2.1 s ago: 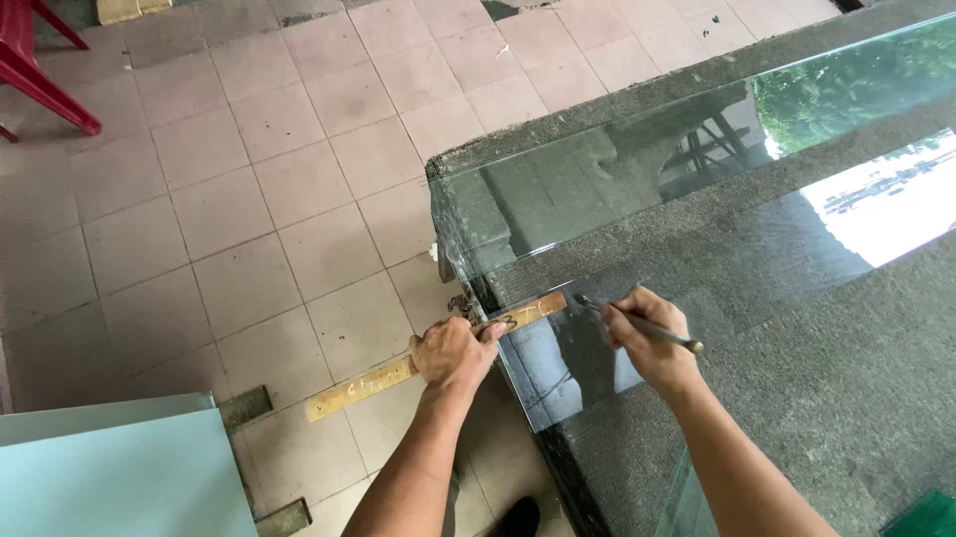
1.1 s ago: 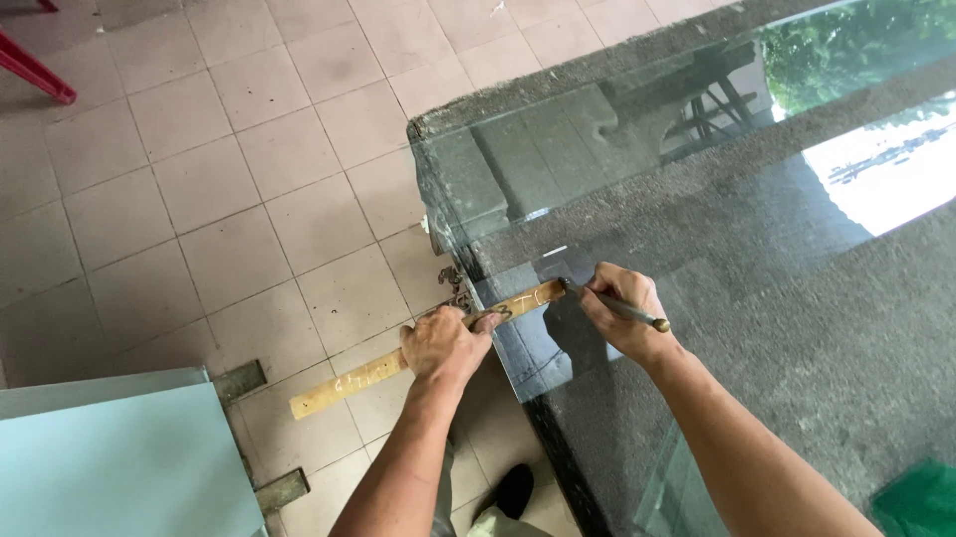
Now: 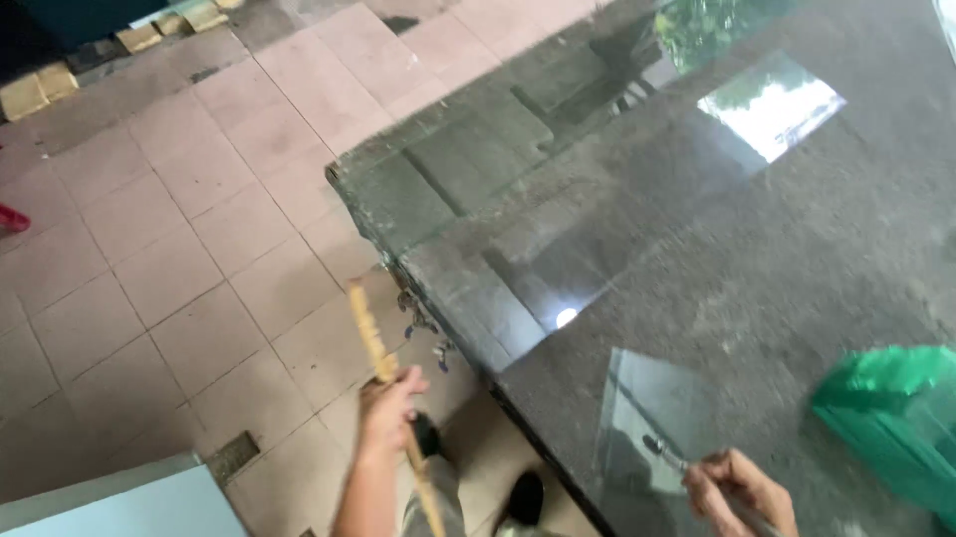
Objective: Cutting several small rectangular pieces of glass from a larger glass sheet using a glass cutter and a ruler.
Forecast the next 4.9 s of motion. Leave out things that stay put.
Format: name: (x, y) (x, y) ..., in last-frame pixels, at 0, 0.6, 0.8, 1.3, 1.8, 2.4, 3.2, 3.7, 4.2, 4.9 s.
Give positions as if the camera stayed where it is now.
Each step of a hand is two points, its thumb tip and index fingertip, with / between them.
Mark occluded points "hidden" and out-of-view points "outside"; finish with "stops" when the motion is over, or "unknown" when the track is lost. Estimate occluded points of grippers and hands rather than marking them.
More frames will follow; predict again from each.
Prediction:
wooden ruler: (399, 415) (587, 423) (566, 430) (437, 366) (357, 318) (363, 325) (445, 409) (398, 382) (567, 380) (364, 330)
pen-shaped glass cutter: (705, 482) (769, 481) (742, 484) (680, 389) (525, 231) (511, 245) (586, 370) (672, 478) (647, 418) (607, 322)
clear glass sheet: (657, 201) (657, 201) (657, 201) (657, 201) (657, 201) (657, 201) (627, 204) (580, 198) stops
small rectangular glass piece: (448, 373) (655, 412) (654, 418) (669, 402) (669, 402) (669, 402) (669, 402) (669, 402) hidden hidden
small rectangular glass piece: hidden hidden hidden hidden hidden hidden hidden (447, 354) (614, 391) hidden
left hand: (416, 372)/(414, 375) (620, 409)/(600, 401) (603, 421)/(573, 393) (463, 319)/(457, 354) (405, 276)/(384, 299) (414, 281)/(395, 307) (478, 377)/(444, 395) (416, 357)/(413, 359) (578, 393)/(570, 384) (404, 287)/(393, 312)
right hand: (697, 468)/(701, 476) (787, 478)/(785, 488) (811, 455)/(808, 460) (670, 382)/(669, 381) (497, 228)/(510, 237) (483, 245)/(497, 243) (559, 361)/(575, 362) (663, 466)/(668, 474) unknown

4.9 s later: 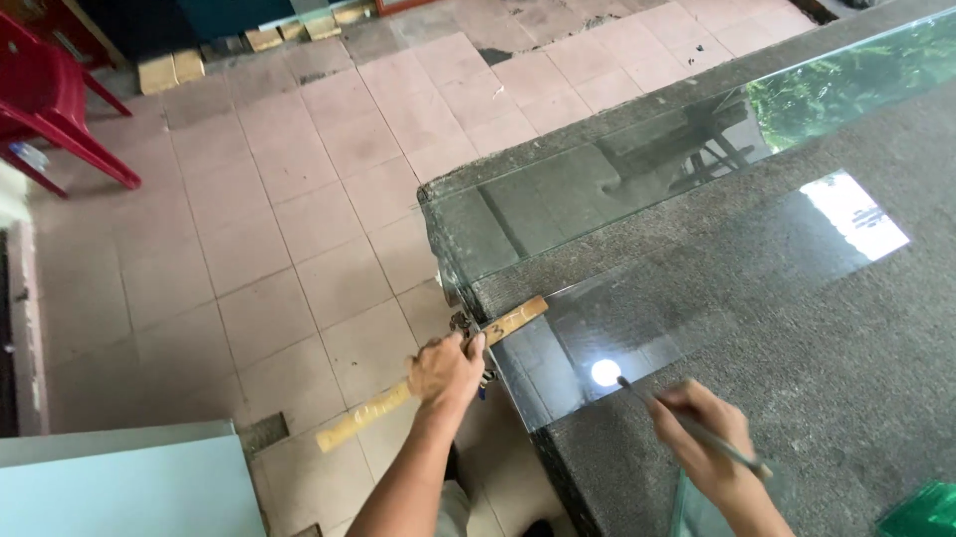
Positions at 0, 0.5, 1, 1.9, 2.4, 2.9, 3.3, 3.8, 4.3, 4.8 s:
wooden ruler: (435, 373) (435, 360) (436, 366) (488, 409) (398, 434) (662, 516) (439, 390) (441, 371) (442, 373) (452, 403)
pen-shaped glass cutter: (695, 428) (602, 312) (601, 322) (689, 519) outside outside (725, 484) (599, 321) (603, 327) (617, 357)
clear glass sheet: (702, 298) (702, 298) (702, 298) (691, 306) (674, 315) stops
small rectangular glass piece: hidden hidden hidden hidden (456, 444) (725, 521) hidden hidden hidden (720, 519)
left hand: (481, 339)/(464, 360) (485, 331)/(466, 348) (485, 337)/(467, 352) (520, 373)/(504, 385) (444, 436)/(442, 440) (718, 518)/(670, 480) (485, 352)/(471, 375) (492, 338)/(468, 359) (496, 342)/(472, 365) (507, 373)/(484, 390)
right hand: (655, 405)/(658, 410) (571, 303)/(580, 312) (569, 316)/(583, 320) (655, 490)/(665, 491) outside outside (693, 457)/(700, 460) (571, 313)/(584, 318) (573, 318)/(585, 325) (589, 350)/(602, 353)

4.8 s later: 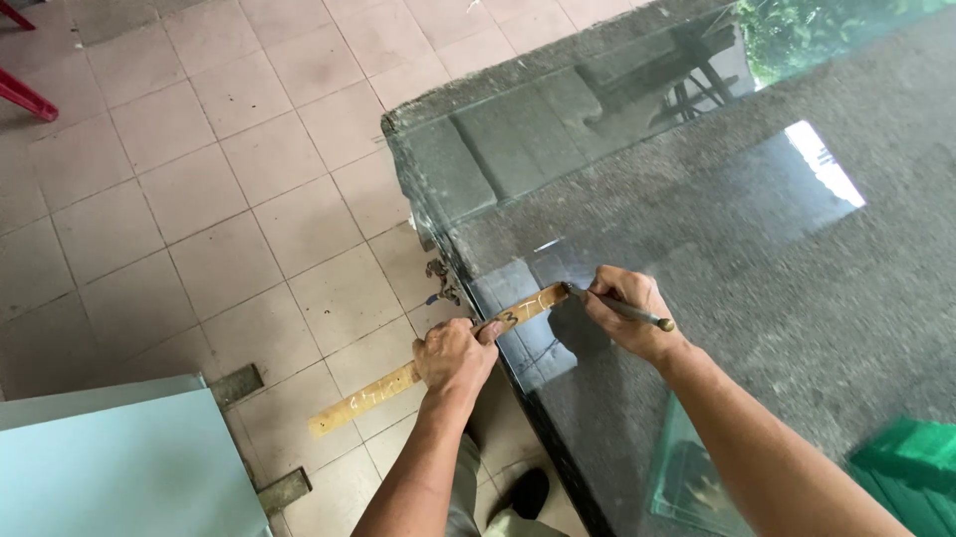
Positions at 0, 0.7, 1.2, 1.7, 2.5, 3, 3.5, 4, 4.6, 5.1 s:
wooden ruler: (441, 358) (489, 378) (384, 374) (657, 457) (419, 306) (420, 307) (431, 342) (476, 427) (452, 351) (485, 404)
pen-shaped glass cutter: (620, 306) (681, 461) (688, 534) (724, 512) (633, 301) (591, 254) (609, 292) (653, 382) (655, 359) (616, 417)
clear glass sheet: (669, 254) (669, 281) (638, 272) (638, 272) (638, 272) (638, 272) (638, 272) (638, 272) (618, 289) (615, 286)
small rectangular glass piece: hidden hidden (457, 390) (707, 473) hidden hidden hidden (718, 459) stops
left hand: (499, 325)/(475, 343) (524, 347)/(493, 350) (419, 376)/(411, 378) (686, 469)/(662, 441) (479, 276)/(454, 296) (476, 274)/(451, 292) (492, 309)/(468, 332) (532, 389)/(504, 400) (478, 333)/(469, 335) (508, 401)/(502, 396)
right hand: (589, 299)/(603, 302) (648, 442)/(660, 443) (687, 517)/(698, 533) (730, 514)/(731, 518) (601, 288)/(609, 290) (560, 245)/(573, 252) (577, 283)/(594, 289) (622, 364)/(637, 364) (652, 361)/(636, 299) (606, 435)/(602, 438)

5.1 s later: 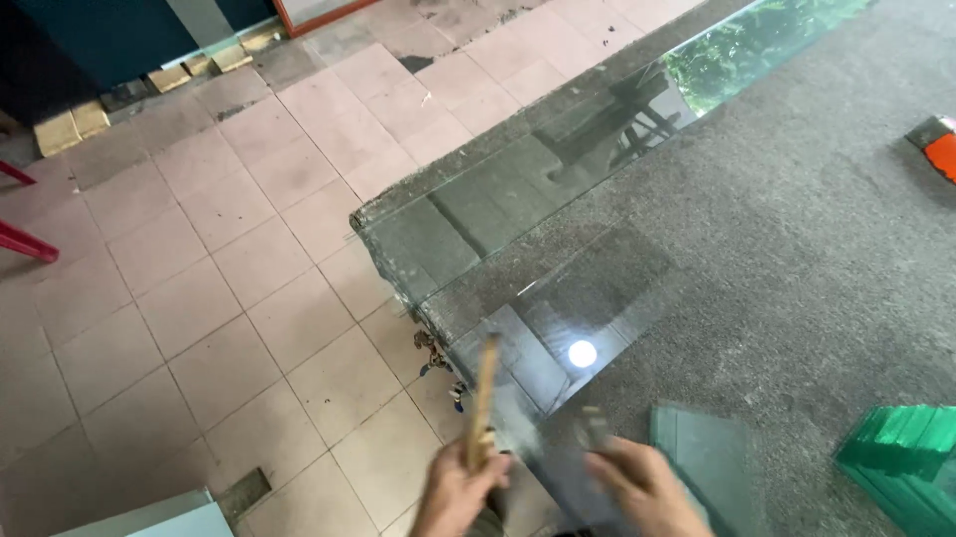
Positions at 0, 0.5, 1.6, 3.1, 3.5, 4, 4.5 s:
wooden ruler: (475, 455) (449, 378) (395, 382) (386, 446) (489, 460) (467, 388) (390, 411)
pen-shaped glass cutter: (605, 445) hidden (540, 302) (560, 390) (605, 429) (808, 458) (632, 343)
clear glass sheet: (575, 318) (567, 328) (545, 316) (524, 351) (550, 328) (549, 334) (536, 344)
small rectangular glass piece: (550, 462) hidden hidden (692, 464) (692, 464) hidden hidden
small rectangular glass piece: hidden hidden hidden hidden (553, 440) (722, 459) hidden
left hand: (497, 448)/(491, 444) (476, 365)/(461, 371) (442, 342)/(425, 367) (417, 417)/(408, 413) (513, 450)/(503, 448) (492, 370)/(460, 375) (430, 363)/(422, 392)

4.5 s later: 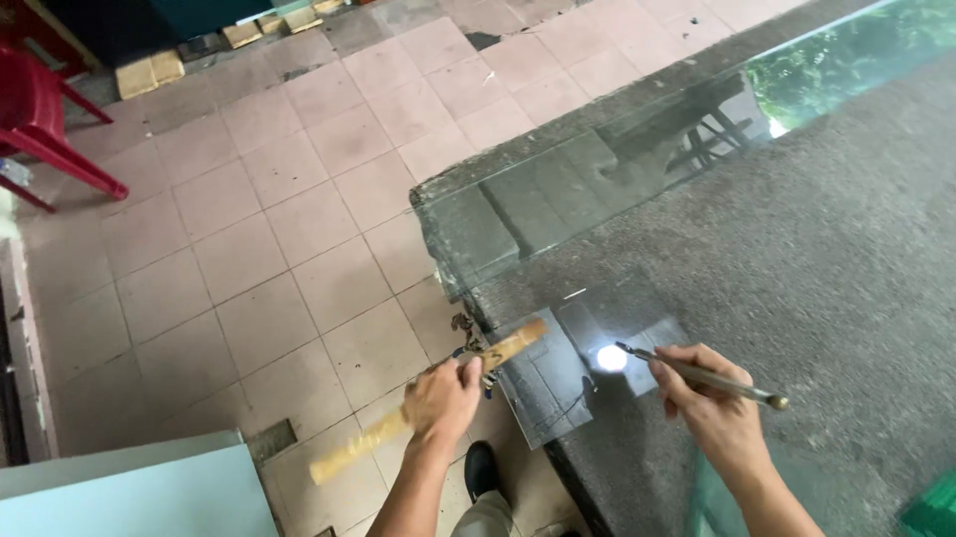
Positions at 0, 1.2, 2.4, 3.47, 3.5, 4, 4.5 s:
wooden ruler: (429, 400) (430, 375) (480, 423) (510, 399) (511, 398) (446, 409) (440, 392)
pen-shaped glass cutter: (702, 374) (598, 332) (607, 389) (880, 522) (884, 512) (616, 354) (616, 351)
clear glass sheet: (590, 355) (590, 355) (565, 357) (572, 367) (573, 370) (554, 370) (556, 377)
small rectangular glass piece: hidden hidden hidden (788, 533) (763, 517) stops
left hand: (475, 358)/(462, 386) (489, 346)/(466, 366) (501, 382)/(491, 392) (546, 383)/(505, 380) (544, 383)/(506, 379) (486, 364)/(471, 387) (498, 354)/(470, 372)
right hand: (663, 359)/(652, 359) (568, 324)/(582, 328) (644, 389)/(628, 347) (830, 535)/outside (823, 521)/(859, 526) (594, 376)/(628, 362) (612, 367)/(632, 356)

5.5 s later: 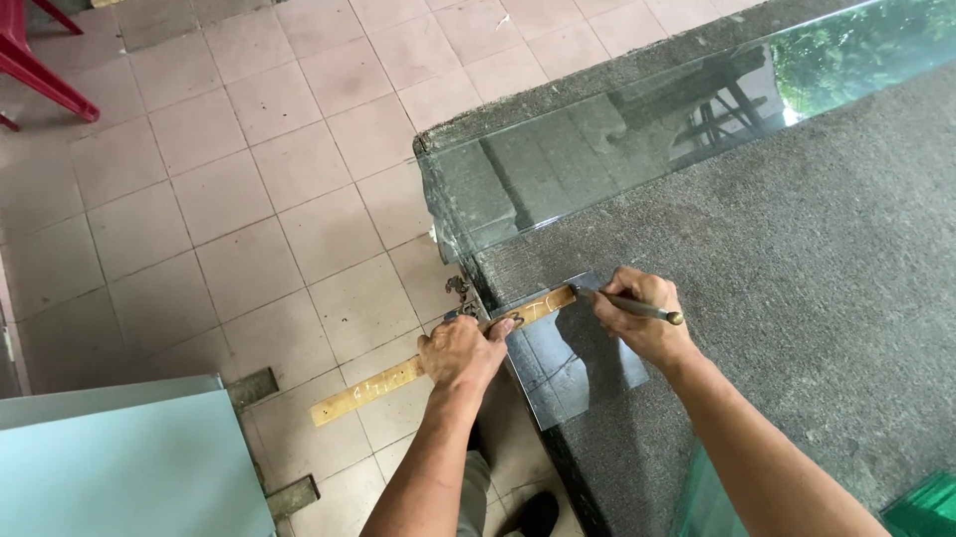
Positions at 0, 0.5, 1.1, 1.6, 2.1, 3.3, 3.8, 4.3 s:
wooden ruler: (445, 354) (445, 355) (481, 448) (630, 474) (529, 416) (627, 479) (609, 446) (575, 358)
pen-shaped glass cutter: (627, 303) (629, 307) (675, 406) (785, 522) (768, 478) outside hidden hidden
clear glass sheet: (575, 351) (575, 351) (575, 351) (575, 351) (594, 357) (694, 437) (798, 512) (798, 512)
left hand: (511, 323)/(474, 351) (514, 328)/(480, 348) (551, 420)/(514, 429) (676, 480)/(656, 477) (576, 404)/(555, 404) (678, 465)/(678, 462) (669, 462)/(632, 432) (629, 347)/(596, 301)
right hand: (593, 294)/(610, 307) (597, 305)/(613, 308) (645, 401)/(664, 407) (762, 514)/(759, 522) (768, 451)/(756, 469) outside unknown

